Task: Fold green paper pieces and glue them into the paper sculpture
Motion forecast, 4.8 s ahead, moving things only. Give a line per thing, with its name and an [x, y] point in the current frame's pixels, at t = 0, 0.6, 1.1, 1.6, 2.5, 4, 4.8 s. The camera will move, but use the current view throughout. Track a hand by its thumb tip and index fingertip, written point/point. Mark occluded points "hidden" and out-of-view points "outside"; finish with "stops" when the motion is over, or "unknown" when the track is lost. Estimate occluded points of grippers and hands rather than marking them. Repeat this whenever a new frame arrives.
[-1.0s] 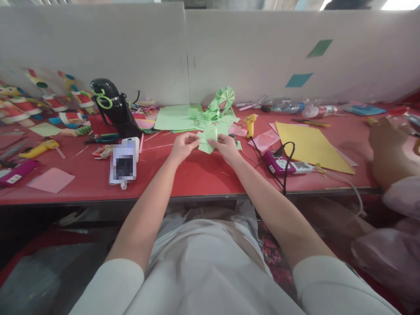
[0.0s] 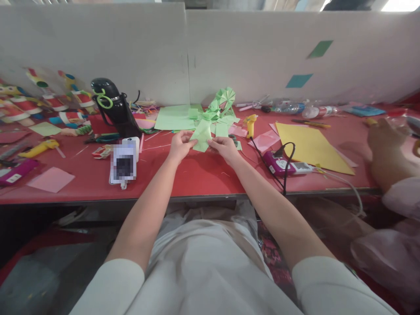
folded green paper piece: [201, 137] [201, 137] [203, 135] [202, 142] [204, 148] [204, 148] [201, 137]
left hand: [197, 140]/[193, 134] [197, 139]/[195, 137] [198, 142]/[199, 140] [201, 145]/[201, 141] [203, 148]/[205, 141] [203, 145]/[204, 141] [197, 138]/[196, 132]

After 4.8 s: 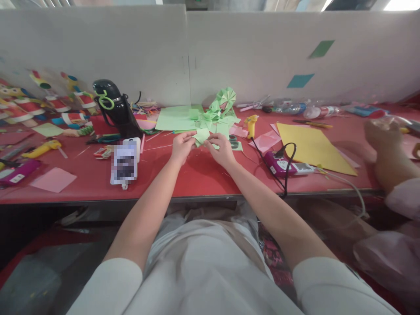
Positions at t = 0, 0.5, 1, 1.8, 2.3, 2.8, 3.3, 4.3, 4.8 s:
folded green paper piece: [202, 137] [205, 137] [207, 137] [208, 139] [208, 140] [208, 140] [208, 141] [204, 145] [204, 146]
left hand: [197, 138]/[197, 133] [198, 138]/[198, 132] [205, 144]/[201, 140] [208, 147]/[201, 139] [202, 140]/[203, 142] [202, 139]/[201, 143] [206, 139]/[203, 140] [207, 147]/[204, 143] [208, 150]/[204, 143]

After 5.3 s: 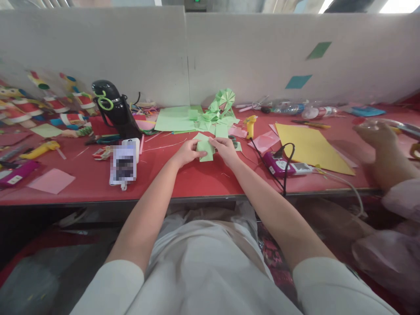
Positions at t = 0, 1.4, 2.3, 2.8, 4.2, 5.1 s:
left hand: [209, 155]/[208, 145] [208, 152]/[204, 143] [203, 143]/[200, 146] [199, 141]/[197, 144] [203, 142]/[199, 141] [202, 146]/[203, 139]
right hand: [208, 137]/[212, 148] [206, 141]/[208, 146] [201, 147]/[204, 150] [202, 144]/[204, 148] [203, 144]/[207, 148] [206, 143]/[206, 146]

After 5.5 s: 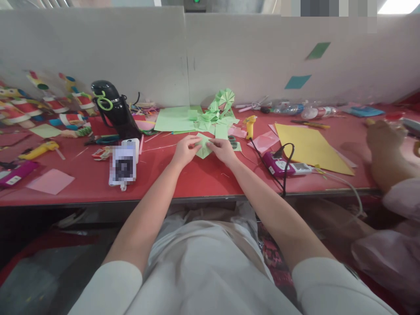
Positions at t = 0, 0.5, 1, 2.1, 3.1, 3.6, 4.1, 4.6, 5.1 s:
folded green paper piece: [203, 148] [204, 152] [203, 154] [203, 157] [203, 158] [204, 156] [203, 147] stops
left hand: [201, 145]/[203, 139] [202, 148]/[200, 145] [202, 149]/[199, 147] [200, 154]/[200, 154] [200, 155]/[199, 154] [202, 151]/[201, 154] [199, 145]/[198, 147] [204, 148]/[205, 145] [205, 147]/[206, 144]
right hand: [206, 143]/[205, 143] [205, 144]/[202, 143] [204, 148]/[202, 145] [208, 153]/[204, 151] [209, 156]/[206, 156] [208, 151]/[204, 153] [208, 144]/[207, 146] [206, 144]/[206, 147] [205, 146]/[206, 146]

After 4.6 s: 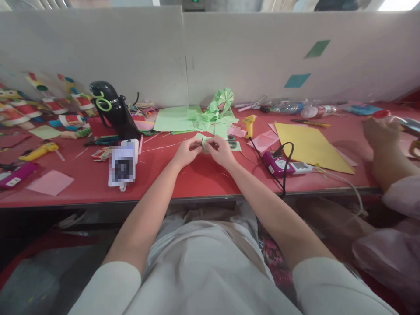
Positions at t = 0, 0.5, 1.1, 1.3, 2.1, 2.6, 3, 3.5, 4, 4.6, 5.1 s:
left hand: [203, 148]/[205, 145] [204, 146]/[206, 144] [205, 143]/[204, 146] [204, 144]/[203, 146] [201, 139]/[199, 142] [197, 140]/[191, 138] [198, 143]/[197, 139] [202, 146]/[203, 144] [196, 144]/[199, 138] [199, 145]/[200, 148] [197, 144]/[202, 145]
right hand: [205, 143]/[205, 147] [204, 146]/[205, 146] [203, 146]/[206, 147] [204, 146]/[206, 147] [206, 140]/[206, 138] [198, 151]/[200, 134] [199, 151]/[199, 139] [201, 144]/[201, 141] [208, 138]/[206, 133] stops

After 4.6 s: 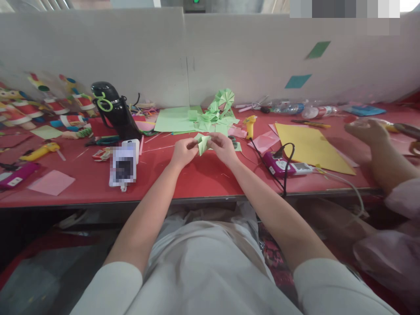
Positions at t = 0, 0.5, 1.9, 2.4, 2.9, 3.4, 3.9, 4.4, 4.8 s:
left hand: [199, 146]/[201, 148] [198, 145]/[203, 145] [207, 152]/[209, 152] [206, 154]/[208, 153] [207, 156]/[208, 155] [203, 150]/[205, 152] [202, 154]/[204, 152] [200, 150]/[205, 145] [198, 150]/[203, 144]
right hand: [207, 141]/[206, 136] [208, 139]/[207, 135] [204, 144]/[207, 148] [204, 142]/[209, 149] [205, 142]/[210, 148] [205, 141]/[206, 145] [205, 141]/[207, 145] [205, 141]/[205, 138] [207, 142]/[207, 138]

